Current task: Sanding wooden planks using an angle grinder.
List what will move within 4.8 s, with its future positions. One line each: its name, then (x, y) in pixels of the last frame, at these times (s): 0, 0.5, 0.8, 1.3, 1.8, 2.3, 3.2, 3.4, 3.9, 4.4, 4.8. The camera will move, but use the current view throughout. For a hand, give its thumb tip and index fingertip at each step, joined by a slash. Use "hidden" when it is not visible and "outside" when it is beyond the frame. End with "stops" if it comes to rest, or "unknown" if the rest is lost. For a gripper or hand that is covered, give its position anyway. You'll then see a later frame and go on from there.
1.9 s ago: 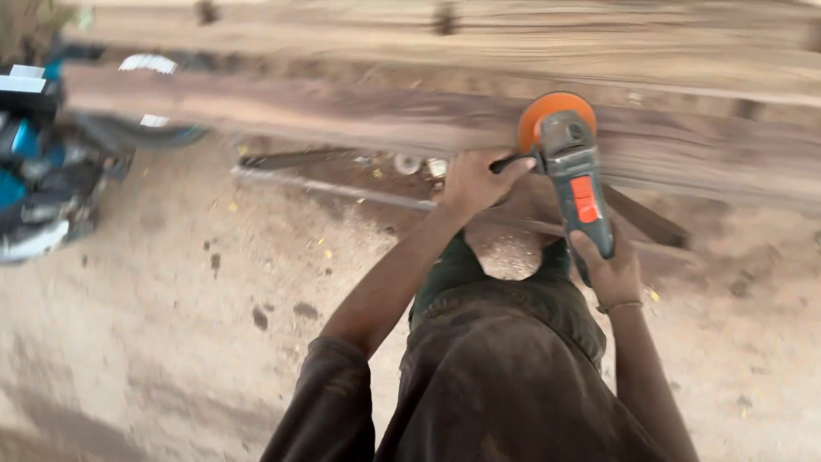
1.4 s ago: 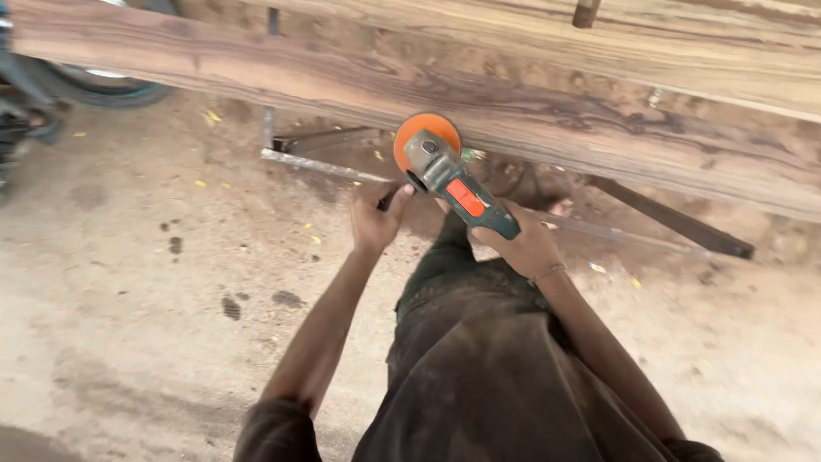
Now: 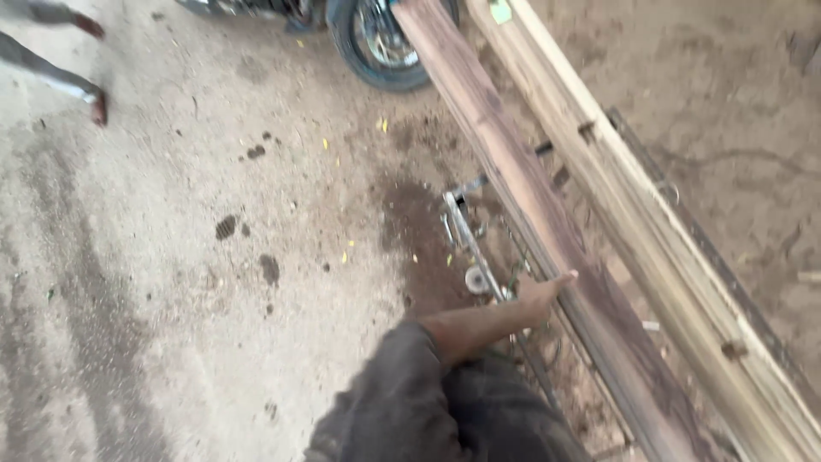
angle grinder with orange disc: hidden hidden hidden (652, 452) (606, 353) (666, 414) (441, 180) (409, 135) (446, 173) (560, 301) (634, 414)
darker notched wooden plank: (622, 340) (611, 297) (600, 290) (649, 444) stops
left hand: (575, 280)/(532, 283) (598, 262)/(564, 272) (600, 249)/(553, 254) (598, 410)/(568, 402) (567, 332)/(545, 328) (627, 379)/(609, 364) (403, 174)/(399, 173) (369, 132)/(368, 134) (407, 164)/(404, 164) (526, 276)/(519, 267) (608, 380)/(594, 363)

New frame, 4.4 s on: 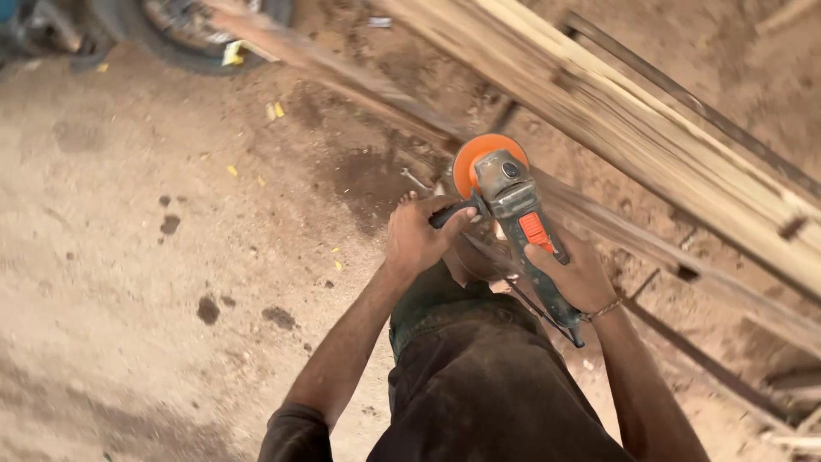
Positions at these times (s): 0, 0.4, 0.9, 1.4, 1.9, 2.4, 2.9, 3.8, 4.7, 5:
angle grinder with orange disc: (518, 214) (639, 269) (653, 298) (458, 183) (601, 266) (725, 332) (676, 303) outside outside outside
left hand: (471, 213)/(460, 204) (602, 258)/(581, 245) (500, 310)/(484, 299) (355, 198)/(351, 180) (551, 247)/(543, 224) (689, 304)/(686, 281) (646, 297)/(637, 275) outside outside outside
right hand: (529, 250)/(534, 217) (637, 303)/(638, 275) (629, 330)/(643, 313) (460, 235)/(482, 191) (586, 303)/(606, 269) (695, 362)/(706, 334) (665, 353)/(689, 313) outside outside outside

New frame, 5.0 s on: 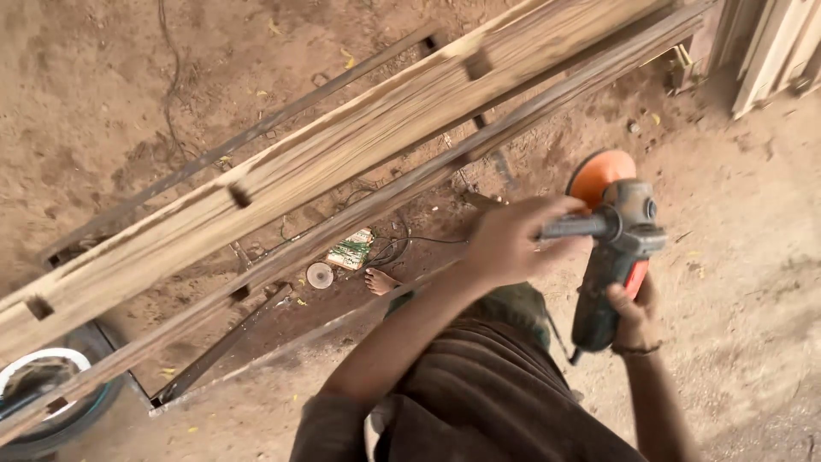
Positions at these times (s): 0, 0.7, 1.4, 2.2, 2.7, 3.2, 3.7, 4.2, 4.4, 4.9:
angle grinder with orange disc: (622, 250) (570, 267) (464, 222) (197, 294) (174, 307) (118, 339) (78, 357) (107, 371) (125, 361) (114, 375)
darker notched wooden plank: (244, 285) (322, 225) (423, 137) stops
left hand: (570, 238)/(559, 214) (328, 203)/(299, 192) (371, 239)/(386, 237) (168, 324)/(186, 319) (153, 340)/(169, 336) (100, 378)/(120, 370) (74, 388)/(100, 378) (103, 407)/(123, 395) (116, 396)/(134, 385) (105, 405)/(122, 396)
right hand: (612, 287)/(609, 250) (552, 300)/(564, 274) (482, 250)/(492, 227) (225, 312)/(225, 280) (211, 324)/(196, 285) (157, 347)/(158, 316) (110, 371)/(92, 332) (136, 387)/(139, 345) (154, 376)/(145, 331) (143, 387)/(137, 350)

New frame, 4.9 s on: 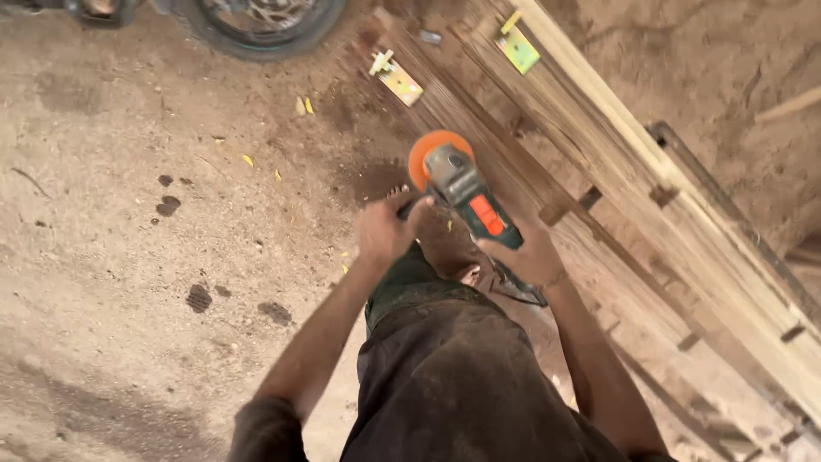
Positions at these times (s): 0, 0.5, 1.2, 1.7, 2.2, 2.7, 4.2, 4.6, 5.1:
angle grinder with orange disc: (467, 196) (492, 179) (571, 254) (513, 230) (614, 332) (544, 244) (602, 309) (607, 302) (653, 359)
left hand: (435, 201)/(423, 196) (456, 178)/(444, 174) (540, 239)/(525, 230) (480, 227)/(469, 218) (596, 320)/(579, 309) (519, 242)/(507, 229) (583, 303)/(572, 289) (581, 290)/(570, 277) (640, 346)/(630, 331)
right hand: (481, 246)/(495, 209) (494, 231)/(512, 187) (556, 303)/(583, 269) (518, 283)/(534, 243) (599, 377)/(619, 347) (539, 296)/(564, 261) (591, 358)/(616, 329) (600, 350)/(617, 318) (637, 400)/(659, 376)

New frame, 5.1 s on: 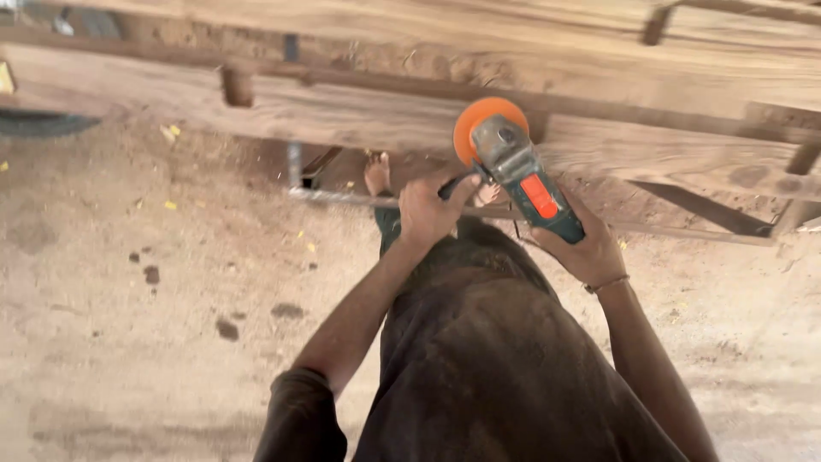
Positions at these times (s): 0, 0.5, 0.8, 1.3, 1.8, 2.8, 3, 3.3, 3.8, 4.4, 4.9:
angle grinder with orange disc: (521, 177) (589, 193) (425, 157) (430, 167) (450, 164) (570, 210) (599, 211) (642, 216) (428, 162) (577, 199) (660, 211)
left hand: (476, 177)/(468, 166) (550, 183)/(532, 177) (388, 169)/(379, 159) (385, 178)/(380, 171) (417, 170)/(403, 161) (531, 213)/(518, 205) (564, 213)/(548, 203) (606, 208)/(586, 196) (386, 169)/(383, 161) (536, 204)/(523, 193) (625, 210)/(608, 202)
right hand: (536, 232)/(562, 185) (580, 246)/(597, 209) (447, 213)/(461, 162) (449, 224)/(465, 171) (458, 223)/(482, 181) (572, 267)/(597, 226) (599, 269)/(625, 229) (625, 267)/(643, 241) (449, 217)/(475, 169) (582, 255)/(601, 211) (655, 265)/(674, 226)

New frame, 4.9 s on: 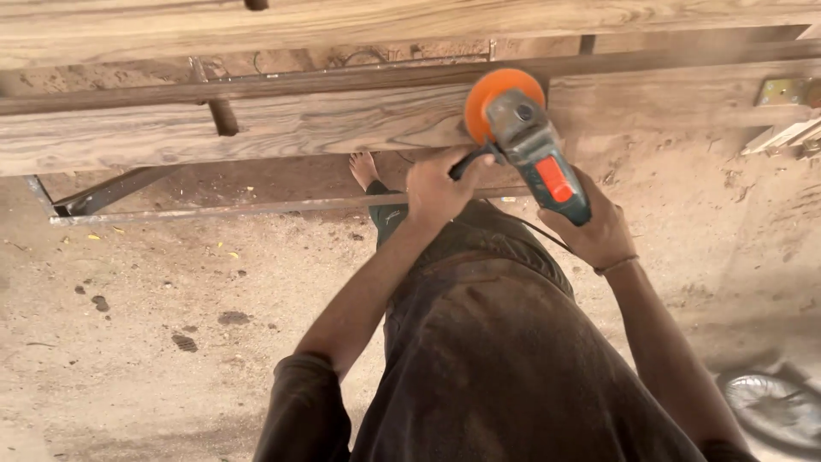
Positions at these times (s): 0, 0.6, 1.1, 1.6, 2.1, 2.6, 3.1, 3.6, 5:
angle grinder with orange disc: (536, 154) (435, 150) (450, 176) (592, 183) (461, 137) (582, 137) (710, 149) (734, 105) (712, 148)
left hand: (490, 159)/(479, 153) (392, 161)/(381, 149) (408, 192)/(400, 182) (553, 185)/(541, 173) (426, 159)/(415, 151) (543, 144)/(529, 137) (681, 147)/(656, 140) (706, 88)/(682, 77) (691, 126)/(659, 121)
right hand: (541, 215)/(565, 168) (456, 208)/(478, 155) (472, 231)/(489, 174) (591, 241)/(619, 203) (491, 202)/(510, 146) (593, 202)/(614, 155) (694, 212)/(718, 178) (719, 168)/(733, 136) (684, 205)/(693, 177)

